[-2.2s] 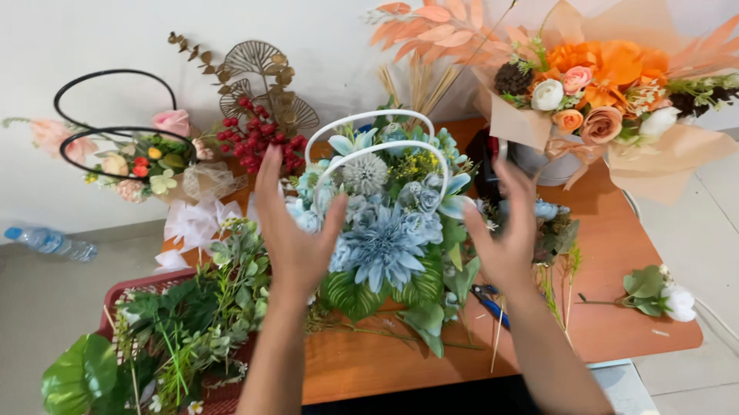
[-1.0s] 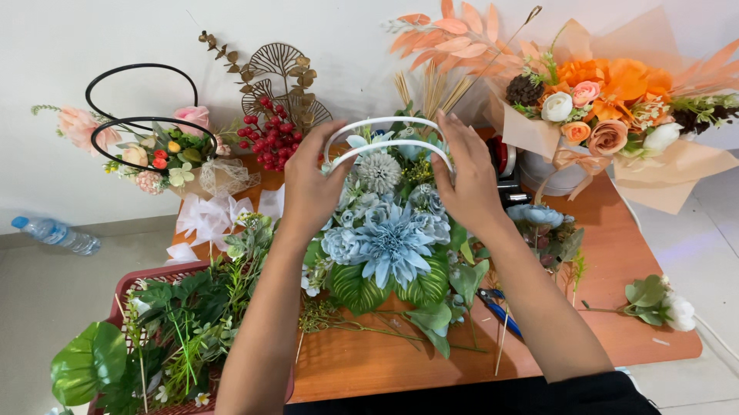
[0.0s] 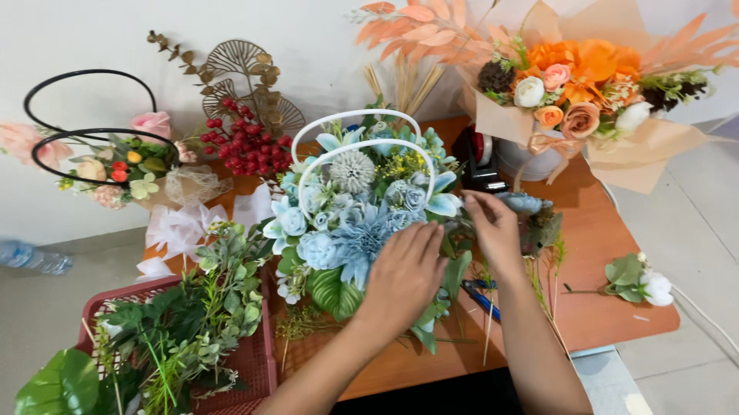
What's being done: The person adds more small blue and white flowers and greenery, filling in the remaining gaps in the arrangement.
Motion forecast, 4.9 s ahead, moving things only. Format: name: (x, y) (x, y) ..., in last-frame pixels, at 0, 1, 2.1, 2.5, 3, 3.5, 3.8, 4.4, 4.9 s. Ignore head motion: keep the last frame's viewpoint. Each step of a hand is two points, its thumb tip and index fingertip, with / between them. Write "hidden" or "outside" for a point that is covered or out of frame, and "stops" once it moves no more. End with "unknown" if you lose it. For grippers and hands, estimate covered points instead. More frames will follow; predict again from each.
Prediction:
left hand: (446, 256)/(439, 228) (446, 261)/(438, 238) (348, 305)/(317, 302) (366, 309)/(354, 297) (367, 304)/(358, 304) (362, 318)/(356, 310) (349, 321)/(338, 308) (357, 315)/(351, 298) (309, 282)/(272, 254)
right hand: (468, 196)/(464, 185) (441, 205)/(441, 210) (452, 274)/(465, 264) (410, 286)/(434, 274) (410, 284)/(434, 276) (416, 296)/(440, 275) (429, 294)/(440, 277) (417, 293)/(418, 276) (475, 262)/(481, 234)

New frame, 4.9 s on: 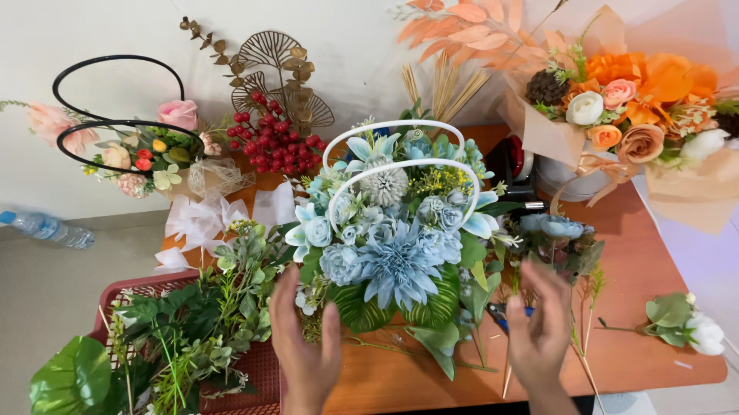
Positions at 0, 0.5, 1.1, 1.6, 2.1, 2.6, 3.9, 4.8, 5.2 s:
small pale blue flower sprig with leaves: (441, 340) (441, 340) (441, 340) (441, 340) (441, 340) (461, 350) (374, 355) (430, 349) (430, 349)
teal blue flower sprig with leaves: (480, 292) (480, 292) (480, 292) (480, 292) (480, 292) (504, 294) (493, 320) (478, 291) (478, 291)
left hand: (331, 301)/(294, 268) (348, 174)/(329, 132) (349, 172)/(338, 147) (339, 293)/(314, 272) (397, 349)/(410, 329) (416, 342)/(430, 333) (396, 358)/(396, 346) (383, 355)/(397, 332) (402, 364)/(412, 348)
right hand: (513, 296)/(522, 266) (441, 179)/(475, 117) (432, 190)/(466, 133) (512, 270)/(509, 252) (471, 337)/(480, 324) (504, 336)/(505, 328) (479, 345)/(475, 346) (491, 286)/(488, 267) (464, 254)/(463, 239)

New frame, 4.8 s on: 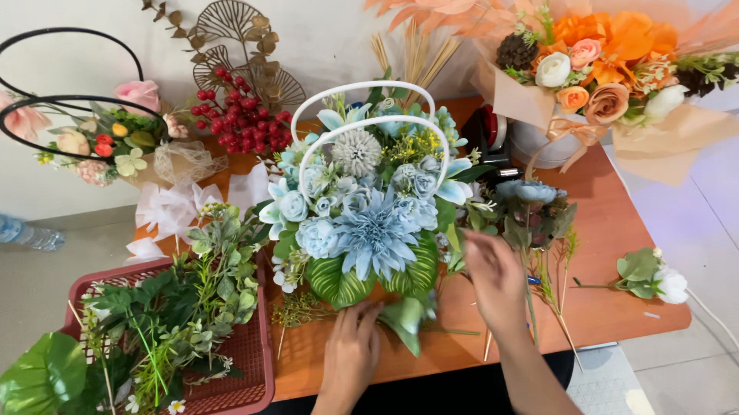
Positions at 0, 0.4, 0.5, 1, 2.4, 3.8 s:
left hand: (367, 328)/(379, 304) (384, 333)/(394, 317) (393, 326)/(403, 309) (425, 231)/(428, 201) (439, 254)/(428, 234) (420, 243)/(424, 213)
right hand: (467, 250)/(464, 233) (441, 223)/(440, 208) (439, 227)/(437, 209) (421, 228)/(419, 215) (431, 229)/(432, 220) (426, 237)/(431, 233)

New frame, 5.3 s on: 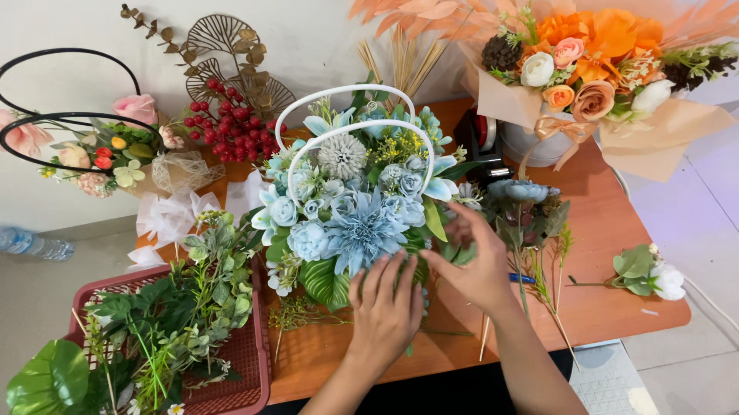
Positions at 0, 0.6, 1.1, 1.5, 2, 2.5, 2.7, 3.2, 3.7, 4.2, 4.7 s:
left hand: (417, 282)/(413, 258) (436, 254)/(423, 232) (434, 255)/(424, 220) (432, 248)/(422, 222) (427, 252)/(421, 222) (428, 249)/(421, 220) (426, 250)/(420, 220) (432, 249)/(420, 228) (427, 250)/(413, 222) (411, 249)/(415, 237) (417, 247)/(413, 235)
right hand: (426, 249)/(449, 204) (437, 220)/(435, 205) (439, 212)/(436, 202) (444, 212)/(442, 206) (425, 209)/(425, 200) (440, 209)/(440, 212) (432, 208)/(433, 210) (442, 215)/(435, 194) (422, 237)/(433, 234) (432, 249)/(430, 244) (415, 248)/(431, 218)

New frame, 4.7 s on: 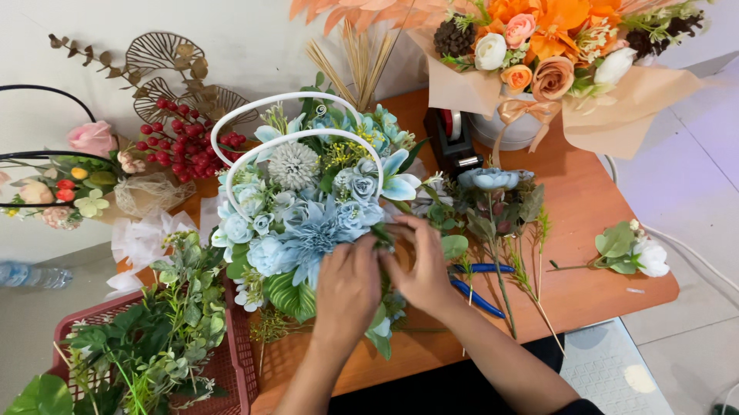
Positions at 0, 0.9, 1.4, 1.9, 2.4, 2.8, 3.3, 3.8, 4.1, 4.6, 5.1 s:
left hand: (377, 254)/(372, 241) (367, 225)/(357, 203) (362, 223)/(355, 204) (361, 223)/(357, 208) (367, 228)/(363, 211) (370, 229)/(368, 213) (364, 230)/(366, 213) (377, 235)/(374, 211) (375, 228)/(361, 197) (364, 232)/(359, 205) (363, 238)/(358, 212)
right hand: (380, 253)/(392, 221) (365, 221)/(371, 221) (370, 228)/(369, 233) (366, 225)/(373, 235) (400, 218)/(414, 204) (397, 219)/(384, 212) (399, 230)/(391, 231) (409, 228)/(398, 211) (399, 222)/(400, 195) (400, 221)/(384, 219) (420, 210)/(392, 205)

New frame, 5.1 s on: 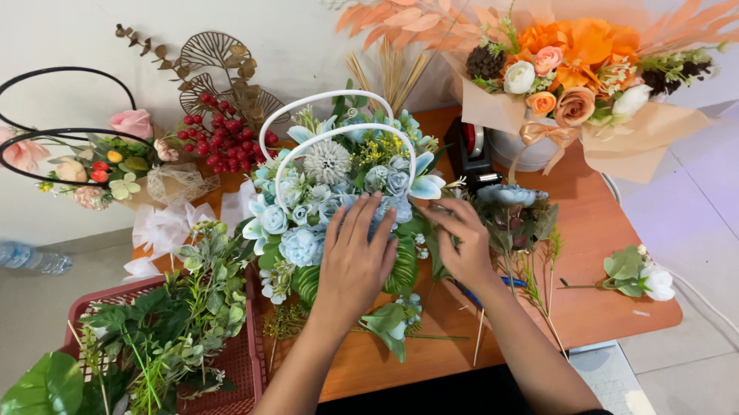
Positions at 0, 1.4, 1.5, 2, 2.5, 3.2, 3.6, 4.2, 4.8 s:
left hand: (395, 235)/(394, 210) (381, 275)/(304, 243) (387, 276)/(314, 244) (386, 280)/(331, 247) (388, 286)/(398, 248) (425, 320)/(414, 289) (316, 300)/(312, 300) (299, 289)/(297, 306) (293, 280)/(293, 287)
right hand: (445, 216)/(419, 209) (379, 248)/(383, 208) (374, 250)/(372, 211) (399, 224)/(404, 188) (416, 177)/(409, 158) (438, 228)/(452, 213) (410, 279)/(434, 267) (429, 258)/(430, 259) (429, 248)/(431, 255)

